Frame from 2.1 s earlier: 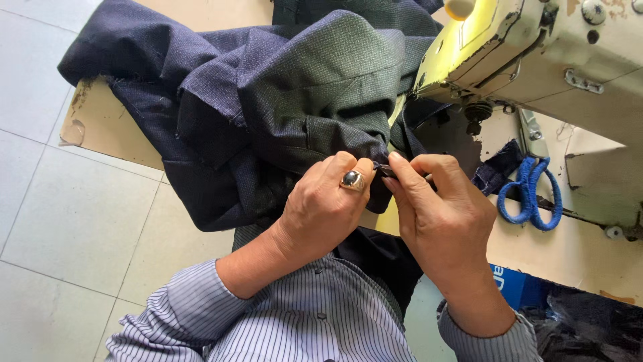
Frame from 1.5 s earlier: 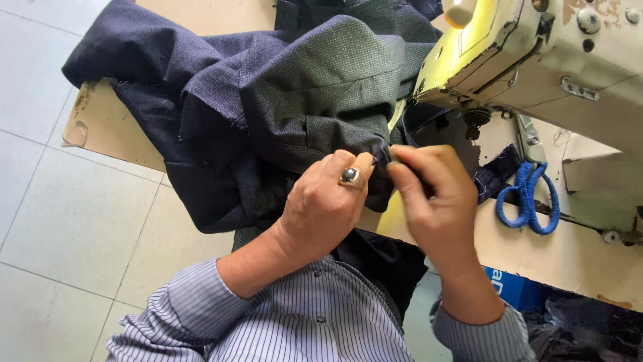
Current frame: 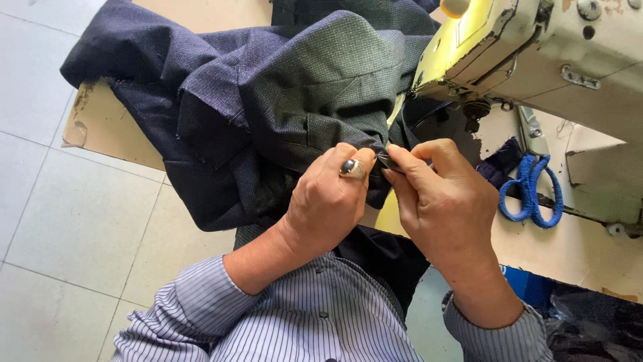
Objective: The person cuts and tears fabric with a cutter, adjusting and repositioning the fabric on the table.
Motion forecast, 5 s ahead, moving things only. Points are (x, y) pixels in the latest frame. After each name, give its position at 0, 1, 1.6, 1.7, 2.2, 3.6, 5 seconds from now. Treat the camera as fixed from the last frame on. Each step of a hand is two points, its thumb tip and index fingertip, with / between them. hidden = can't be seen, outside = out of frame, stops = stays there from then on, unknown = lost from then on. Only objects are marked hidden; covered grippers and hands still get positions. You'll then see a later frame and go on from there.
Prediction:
small black thread snips: (395, 166) (408, 150) (389, 175) (393, 171) (409, 163) (390, 209) (389, 209)
left hand: (363, 167)/(371, 157) (359, 151)/(363, 140) (344, 156)/(343, 159) (338, 156)/(346, 161) (363, 169)/(358, 159) (358, 177)/(367, 176) (351, 181)/(358, 180)
right hand: (393, 164)/(392, 147) (381, 146)/(378, 149) (366, 150)/(362, 149) (370, 146)/(366, 144) (377, 149)/(379, 148) (392, 176)/(366, 197) (377, 174)/(368, 198)

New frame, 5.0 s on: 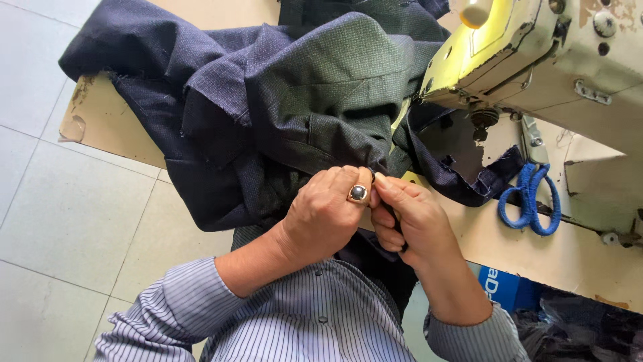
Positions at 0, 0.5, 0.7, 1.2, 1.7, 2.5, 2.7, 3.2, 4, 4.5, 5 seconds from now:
small black thread snips: (393, 214) (416, 181) (415, 177) (414, 169) (403, 210) (409, 206) (404, 210) (399, 209) (408, 180) (423, 202) (408, 209)
left hand: (357, 185)/(363, 185) (367, 168)/(368, 182) (363, 164)/(363, 176) (368, 158)/(372, 166) (369, 161)/(377, 161) (365, 161)/(373, 164) (365, 162)/(372, 162) (366, 171)/(369, 177) (367, 161)/(371, 159) (369, 158)/(375, 159) (374, 165)/(379, 163)
right hand: (381, 179)/(372, 203) (385, 170)/(389, 153) (373, 172)/(375, 186) (387, 156)/(382, 166) (404, 173)/(373, 194) (406, 168)/(381, 191) (396, 174)/(374, 195) (389, 172)/(373, 194) (381, 169)/(383, 171) (412, 162)/(411, 163) (404, 171)/(375, 191)

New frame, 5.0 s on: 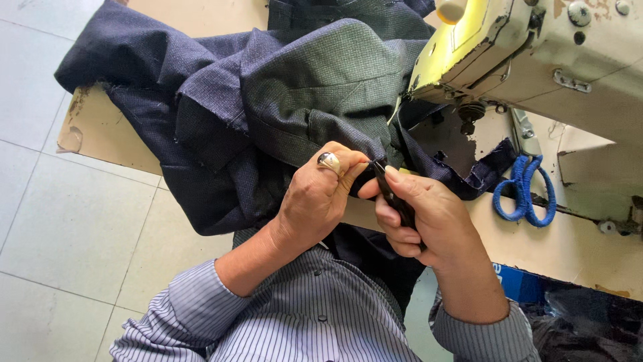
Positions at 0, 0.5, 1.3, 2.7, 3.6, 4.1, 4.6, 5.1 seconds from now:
dark navy fabric garment: (264, 109) (264, 109) (263, 111) (266, 108) (266, 109) (259, 111) (254, 113) (250, 85)
small black thread snips: (399, 206) (400, 212) (396, 183) (391, 207) (389, 204) (387, 197) (449, 179) hidden
left hand: (363, 164)/(369, 161) (367, 173)/(370, 175) (352, 161)/(357, 158) (360, 168)/(366, 166) (342, 167)/(354, 162) (353, 169)/(355, 166) (273, 154)/(274, 160) outside
right hand: (393, 168)/(367, 190) (384, 175)/(371, 201) (373, 169)/(375, 173) (380, 172)/(365, 197) (377, 169)/(354, 193) (376, 164)/(364, 191) (431, 173)/(413, 169) (349, 148)/(371, 113)

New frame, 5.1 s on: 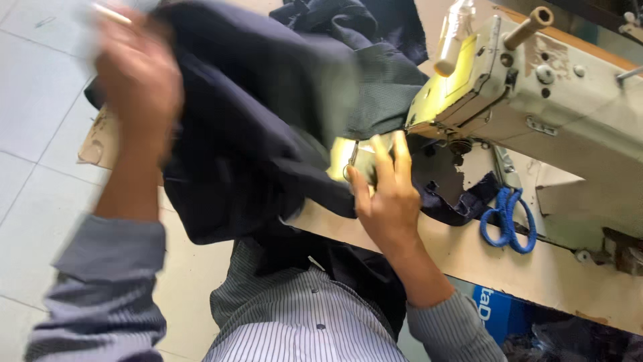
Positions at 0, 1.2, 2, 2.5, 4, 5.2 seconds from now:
dark navy fabric garment: (271, 111) (255, 124) (264, 121) (274, 123) (272, 128) (273, 132)
small black thread snips: hidden hidden hidden (404, 170) (380, 197) (397, 197)
left hand: (140, 28)/(140, 27) (303, 128)/(288, 118) (331, 122)/(328, 126) (348, 179)/(355, 167) (351, 193)/(355, 164) (359, 190)/(359, 188)
right hand: (352, 170)/(372, 140) (353, 173)/(363, 158) (371, 166)/(375, 163) (391, 172)/(385, 155) (356, 185)/(362, 171) (370, 184)/(379, 169)

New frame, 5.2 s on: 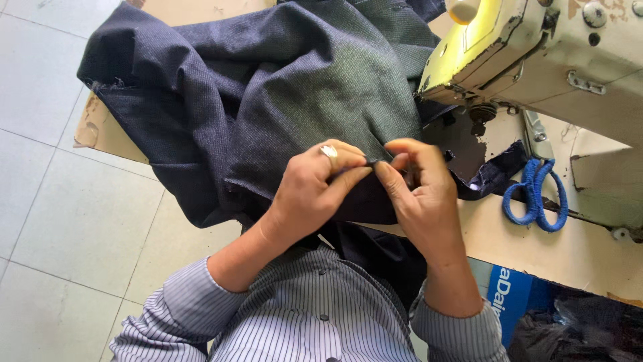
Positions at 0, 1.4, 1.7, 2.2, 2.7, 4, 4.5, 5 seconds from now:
small black thread snips: (410, 177) (418, 189) (424, 172) (413, 172) (409, 207) (415, 189) (422, 161) (411, 159)
right hand: (379, 163)/(390, 146) (376, 180)/(384, 162) (393, 157)/(383, 167) (383, 163)/(376, 166) (385, 204)/(390, 182) (373, 168)/(378, 161) (385, 146)/(381, 156) (378, 155)/(377, 169)

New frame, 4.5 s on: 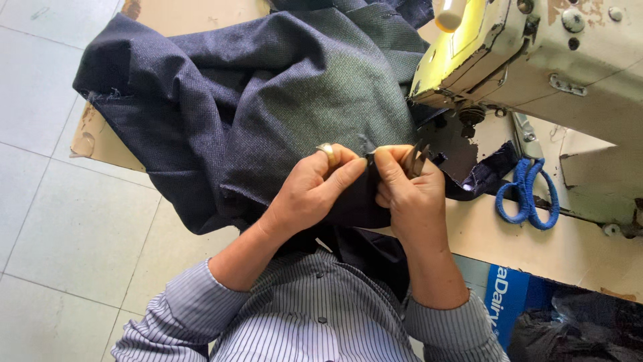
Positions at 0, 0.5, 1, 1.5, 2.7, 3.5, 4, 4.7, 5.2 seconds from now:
small black thread snips: (415, 163) (404, 161) (383, 220) (392, 194) hidden (424, 152) (417, 156) (410, 197) (420, 213)
left hand: (361, 163)/(363, 172) (369, 174)/(370, 173) (364, 170)/(367, 165) (362, 176)/(364, 176) (365, 174)/(366, 174) (361, 164)/(367, 172) (368, 176)/(364, 185) (366, 171)/(351, 185) (357, 170)/(361, 173)
right hand: (379, 149)/(375, 159) (372, 158)/(372, 172) (358, 220)/(358, 194) (376, 185)/(383, 175) (396, 171)/(392, 179) (393, 141)/(386, 158) (377, 148)/(385, 159) (390, 188)/(393, 182) (408, 171)/(400, 183)

